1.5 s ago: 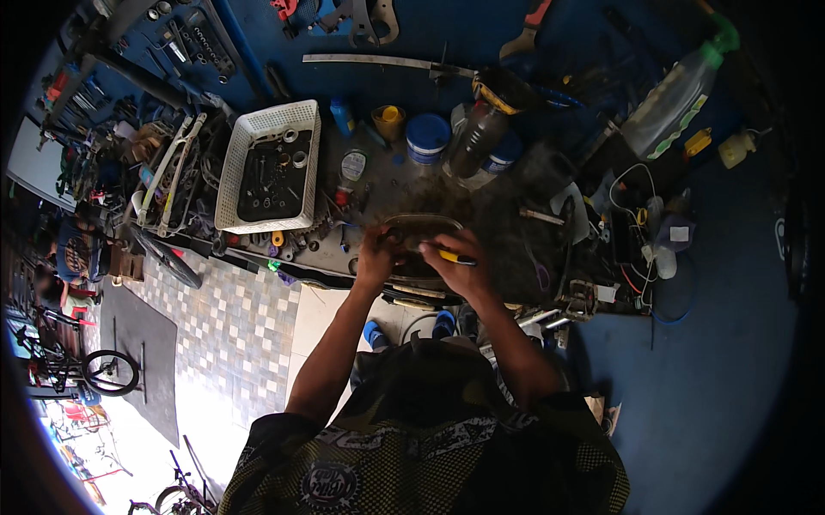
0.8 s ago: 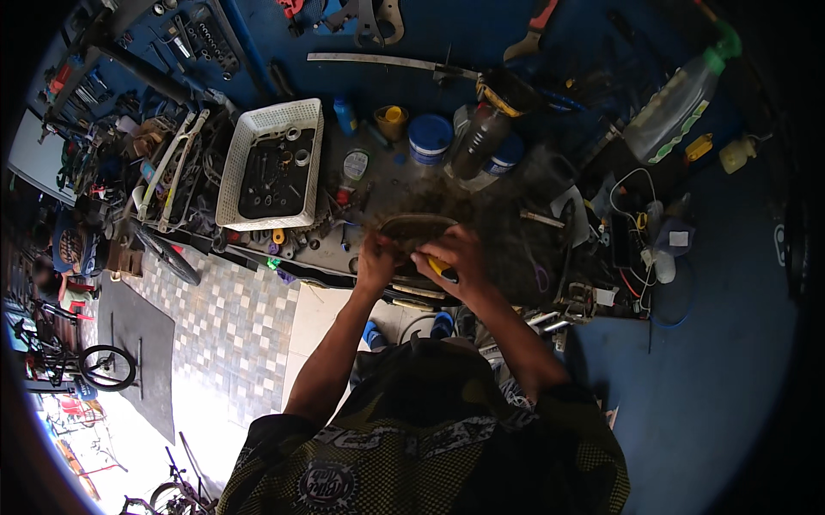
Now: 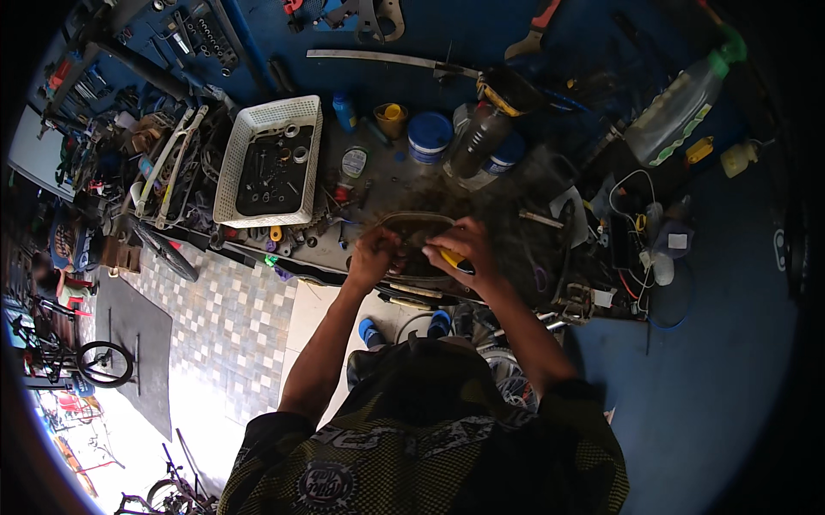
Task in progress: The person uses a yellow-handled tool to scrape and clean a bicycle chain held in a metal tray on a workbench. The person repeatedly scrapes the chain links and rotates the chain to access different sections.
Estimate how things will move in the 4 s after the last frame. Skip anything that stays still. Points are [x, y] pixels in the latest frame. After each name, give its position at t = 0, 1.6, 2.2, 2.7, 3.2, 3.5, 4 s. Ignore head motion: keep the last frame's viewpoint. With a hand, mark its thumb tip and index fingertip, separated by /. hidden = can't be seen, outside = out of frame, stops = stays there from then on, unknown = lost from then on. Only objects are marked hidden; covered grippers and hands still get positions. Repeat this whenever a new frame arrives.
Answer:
yellow-handled brush: [450, 257] [428, 265] stops
metal air blow gun with hose: hidden hidden [499, 321] [532, 306] [297, 415] [282, 426] [279, 418]
small metal ring: [394, 245] hidden [360, 259] [289, 355] [271, 401] [275, 411] [284, 407]
left hand: [394, 243]/[397, 240] [396, 232]/[397, 223] [348, 256]/[350, 257] [282, 361]/[284, 351] [265, 404]/[267, 397] [269, 412]/[273, 407] [277, 408]/[280, 404]
right hand: [428, 258]/[431, 247] [493, 346]/[488, 340] [494, 310]/[503, 305] [507, 304]/[515, 293] [303, 422]/[307, 408] [287, 430]/[294, 420] [283, 426]/[290, 413]

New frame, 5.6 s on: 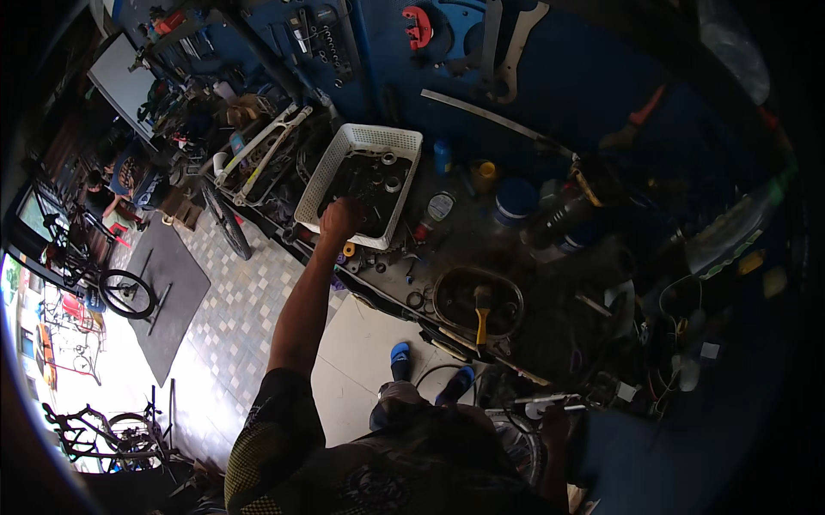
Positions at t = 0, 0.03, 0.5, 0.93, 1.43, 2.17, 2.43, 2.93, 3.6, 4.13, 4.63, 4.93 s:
yellow-handled brush: [482, 317] [482, 317] [482, 317] [482, 317] [482, 317] [482, 317] [489, 323] [491, 324] [505, 315] [505, 289] [515, 292] [502, 307]
small metal ring: hidden hidden hidden hidden hidden hidden hidden hidden [460, 282] [469, 274] stops
left hand: [361, 212]/[357, 211] [362, 213]/[359, 213] [362, 177]/[364, 175] [462, 264]/[469, 257] [503, 306]/[504, 297] [495, 305]/[496, 293] [496, 307]/[495, 297] [498, 301]/[499, 296] [458, 277]/[464, 266] [463, 277]/[469, 268] stops
right hand: [546, 410]/[549, 404] [546, 408]/[549, 404] [538, 394]/[541, 393] [510, 411]/[521, 419] [499, 391]/[506, 391] [471, 342]/[493, 323] [477, 337]/[494, 321] [485, 347]/[496, 331] [486, 312]/[498, 313] [493, 272]/[494, 279] [503, 275]/[503, 289] [488, 291]/[491, 288]

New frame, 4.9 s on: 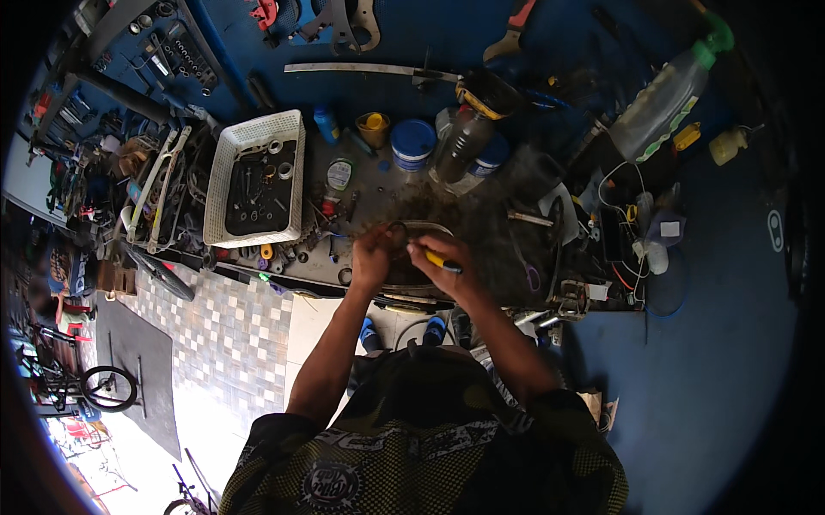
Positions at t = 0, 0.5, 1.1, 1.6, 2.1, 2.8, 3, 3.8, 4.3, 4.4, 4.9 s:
yellow-handled brush: [433, 257] [441, 253] [444, 261] [426, 258] [434, 246] [430, 267] [432, 276] [435, 245] [442, 258] [441, 265] [432, 263]
left hand: [390, 235]/[395, 226] [386, 244]/[386, 236] [392, 246]/[395, 239] [394, 252]/[395, 235] [390, 245]/[390, 234] [387, 238]/[384, 227] [390, 244]/[388, 227] [387, 249]/[389, 234] stops
right hand: [415, 245]/[417, 241] [417, 257]/[420, 248] [429, 263]/[430, 254] [410, 244]/[413, 240] [413, 236]/[420, 241] [418, 272]/[419, 261] [417, 281]/[427, 272] [410, 235]/[417, 241] [426, 252]/[429, 253] [422, 263]/[425, 258] [415, 253]/[418, 256]

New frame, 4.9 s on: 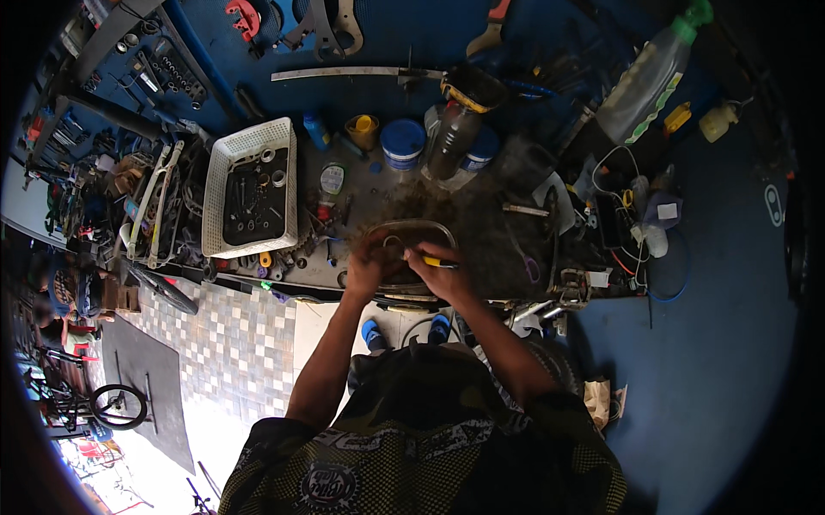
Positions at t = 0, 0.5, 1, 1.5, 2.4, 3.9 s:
yellow-handled brush: [429, 260] [430, 260] [435, 268] [435, 238] [429, 269] [431, 273]
small metal ring: [393, 246] [391, 251] [391, 246] [393, 237] hidden [292, 411]
left hand: [383, 250]/[385, 233] [381, 250]/[388, 241] [385, 247]/[393, 233] [384, 243]/[389, 228] [381, 222]/[379, 214] [287, 413]/[290, 409]
right hand: [412, 252]/[416, 255] [410, 258]/[413, 251] [420, 264]/[428, 261] [415, 229]/[418, 241] [436, 275]/[419, 255] [414, 335]/[426, 318]

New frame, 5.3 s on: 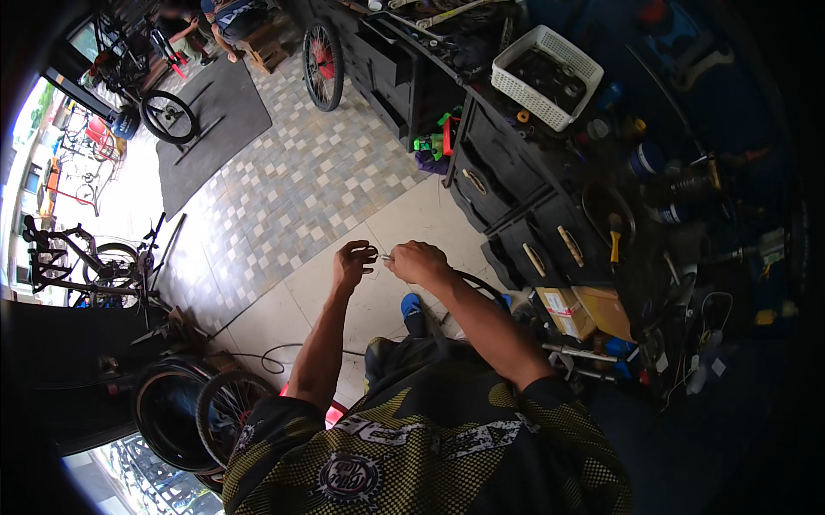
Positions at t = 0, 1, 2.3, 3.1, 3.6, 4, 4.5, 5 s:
yellow-handled brush: [615, 241] [615, 241] [615, 241] [617, 226] [624, 227] [623, 232] stops
small metal ring: [371, 254] [535, 150] hidden hidden hidden hidden hidden hidden
left hand: [364, 251]/[368, 244] [535, 150]/[532, 145] [577, 196]/[579, 191] [589, 200]/[592, 195] [588, 203]/[588, 198] [593, 206]/[594, 202] [591, 204]/[591, 201] [594, 198]/[595, 192]
right hand: [390, 265]/[402, 266] [575, 349]/[581, 334] [563, 349]/[563, 364] [611, 235]/[619, 229] [619, 213]/[612, 219] [621, 215]/[618, 219] [618, 217]/[616, 219] [625, 214]/[617, 221]

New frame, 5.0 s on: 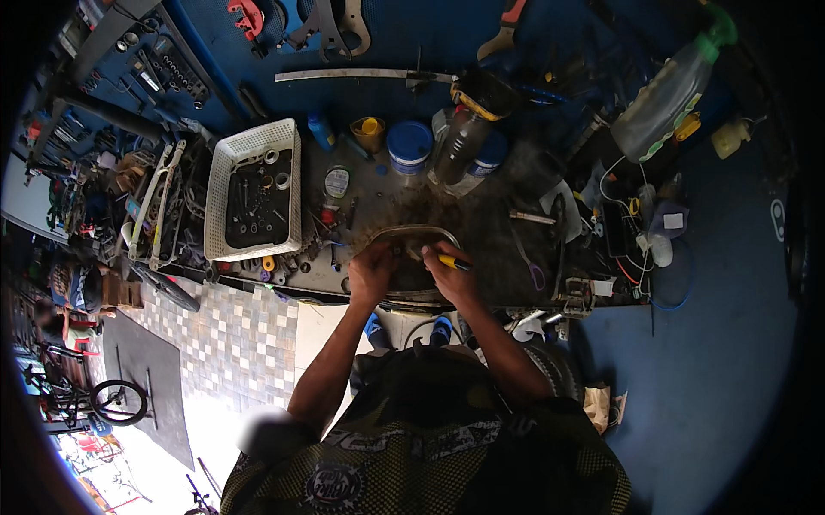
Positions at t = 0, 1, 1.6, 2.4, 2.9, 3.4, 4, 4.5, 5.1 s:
yellow-handled brush: [443, 259] [442, 265] [433, 278] [440, 252] [442, 255] [443, 255] [431, 268] [431, 270] [443, 267]
left hand: [388, 254]/[386, 244] [388, 261]/[389, 254] [391, 261]/[395, 255] [398, 261]/[397, 252] [392, 254]/[390, 243] [399, 257]/[398, 252] [398, 258]/[400, 252] [401, 263]/[403, 265] [397, 253]/[397, 251]
right hand: [423, 247]/[425, 257] [421, 258]/[425, 257] [421, 274]/[425, 268] [418, 240]/[428, 248] [423, 242]/[429, 257] [427, 245]/[432, 249] [410, 256]/[417, 256] [415, 260]/[421, 259] [425, 265]/[426, 258]

